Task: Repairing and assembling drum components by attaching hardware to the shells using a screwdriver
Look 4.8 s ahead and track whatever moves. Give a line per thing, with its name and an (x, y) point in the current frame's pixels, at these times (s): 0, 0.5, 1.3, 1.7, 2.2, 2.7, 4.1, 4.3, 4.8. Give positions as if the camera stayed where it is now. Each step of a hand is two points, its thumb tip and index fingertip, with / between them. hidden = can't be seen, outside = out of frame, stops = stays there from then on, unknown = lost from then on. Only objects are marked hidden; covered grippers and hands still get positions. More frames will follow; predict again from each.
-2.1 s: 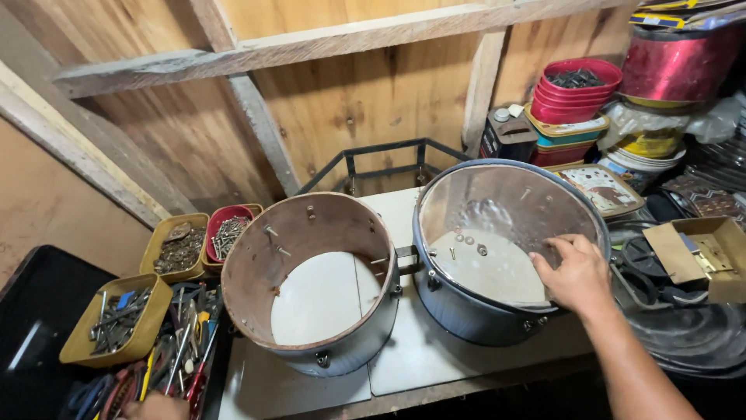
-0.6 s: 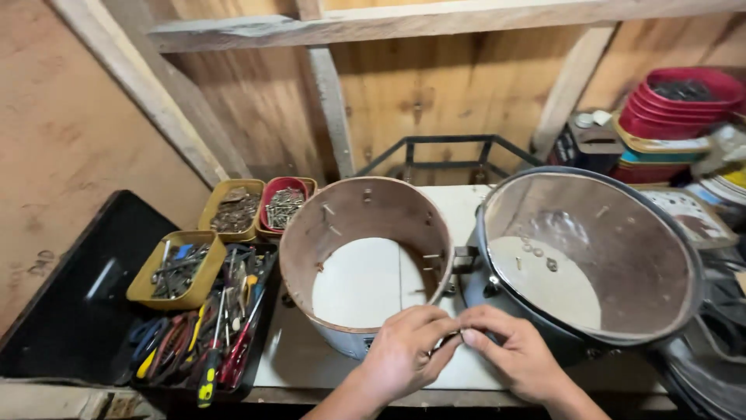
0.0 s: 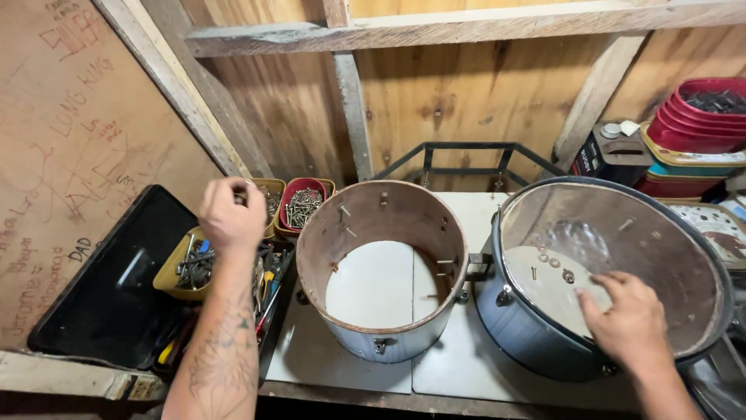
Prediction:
small metal tool: (240, 195) (199, 151) hidden hidden hidden hidden hidden hidden hidden
left hand: (247, 185)/(246, 189) (211, 152)/(203, 151) (356, 268)/(332, 252) (351, 270)/(333, 258) (349, 267)/(332, 257) (350, 271)/(333, 258) (347, 267)/(329, 257) (351, 271)/(332, 261) (344, 283)/(335, 278)
right hand: (586, 293)/(596, 278) (585, 295)/(593, 285) (579, 291)/(604, 285) (583, 289)/(608, 286) (580, 289)/(610, 293) (582, 288)/(605, 291) (586, 293)/(609, 299) (580, 292)/(600, 294) (569, 350)/(586, 335)

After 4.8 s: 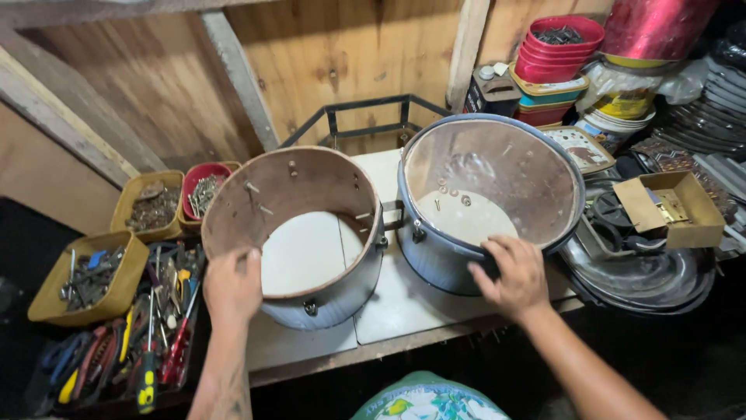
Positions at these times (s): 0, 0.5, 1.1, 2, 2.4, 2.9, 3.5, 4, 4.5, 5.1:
bunch of small washers and screws: (453, 195) (453, 195) (440, 192) (503, 177) (464, 206) (450, 204) hidden hidden hidden hidden
left hand: (260, 254)/(251, 253) (298, 299)/(268, 298) (296, 297)/(266, 298) (296, 298)/(266, 297) (293, 296)/(266, 299) (294, 287)/(270, 294) (301, 285)/(276, 286) (246, 338)/(266, 338) (269, 368)/(269, 366) (226, 320)/(230, 325)
right hand: (472, 261)/(483, 245) (463, 246)/(474, 224) (429, 192)/(443, 193) (512, 160)/(506, 167) (466, 216)/(463, 203) (454, 209)/(459, 211) (476, 161)/(474, 169) (272, 331)/(297, 331) (210, 404)/(209, 384) (428, 367)/(429, 352)

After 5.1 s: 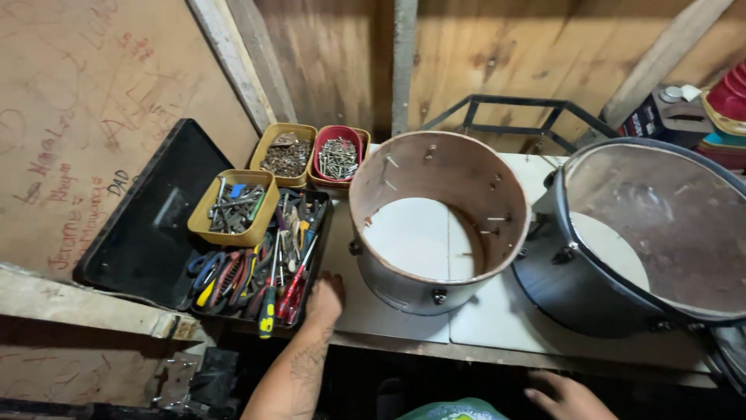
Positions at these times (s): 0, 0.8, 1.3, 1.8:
pair of drum shells joined on a metal frame: (537, 226) (537, 226) (539, 234) (548, 259)
left hand: (334, 279)/(333, 284) (399, 254)/(353, 255) (391, 269)/(372, 253) (329, 277)/(309, 267)
right hand: (527, 391)/(527, 375) (705, 306)/(682, 306) (702, 318)/(706, 313) (741, 406)/(725, 369)

